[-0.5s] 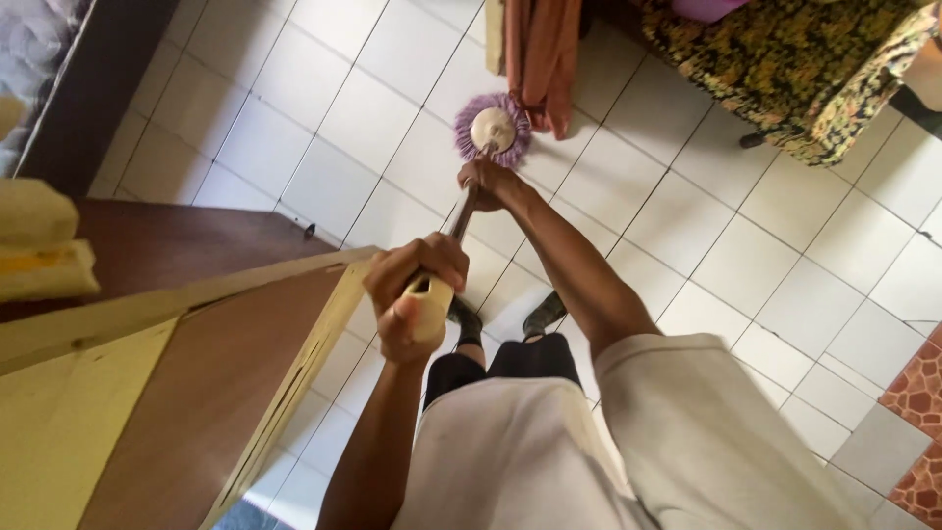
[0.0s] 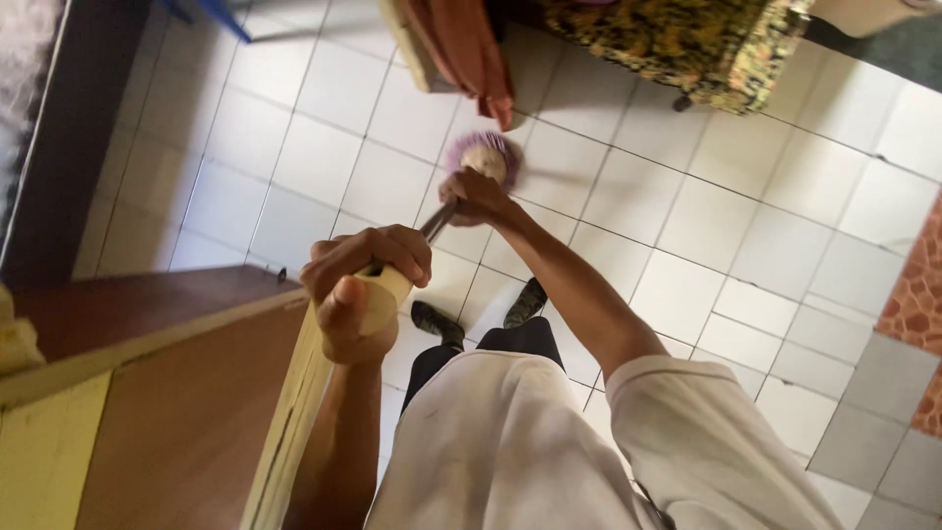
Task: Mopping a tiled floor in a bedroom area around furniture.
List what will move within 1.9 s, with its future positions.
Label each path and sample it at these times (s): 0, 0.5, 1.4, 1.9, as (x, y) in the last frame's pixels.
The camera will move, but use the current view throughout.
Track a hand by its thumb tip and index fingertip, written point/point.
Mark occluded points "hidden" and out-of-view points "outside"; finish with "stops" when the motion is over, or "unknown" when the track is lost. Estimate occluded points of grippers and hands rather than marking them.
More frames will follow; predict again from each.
spin mop with purple head and metal handle: (442, 218) (578, 216) (540, 178) (553, 151)
left hand: (349, 282)/(414, 275) (622, 328)/(608, 313) (474, 184)/(471, 172) (510, 126)/(510, 114)
right hand: (441, 208)/(455, 207) (553, 200)/(547, 184) (538, 181)/(552, 189) (549, 150)/(564, 144)

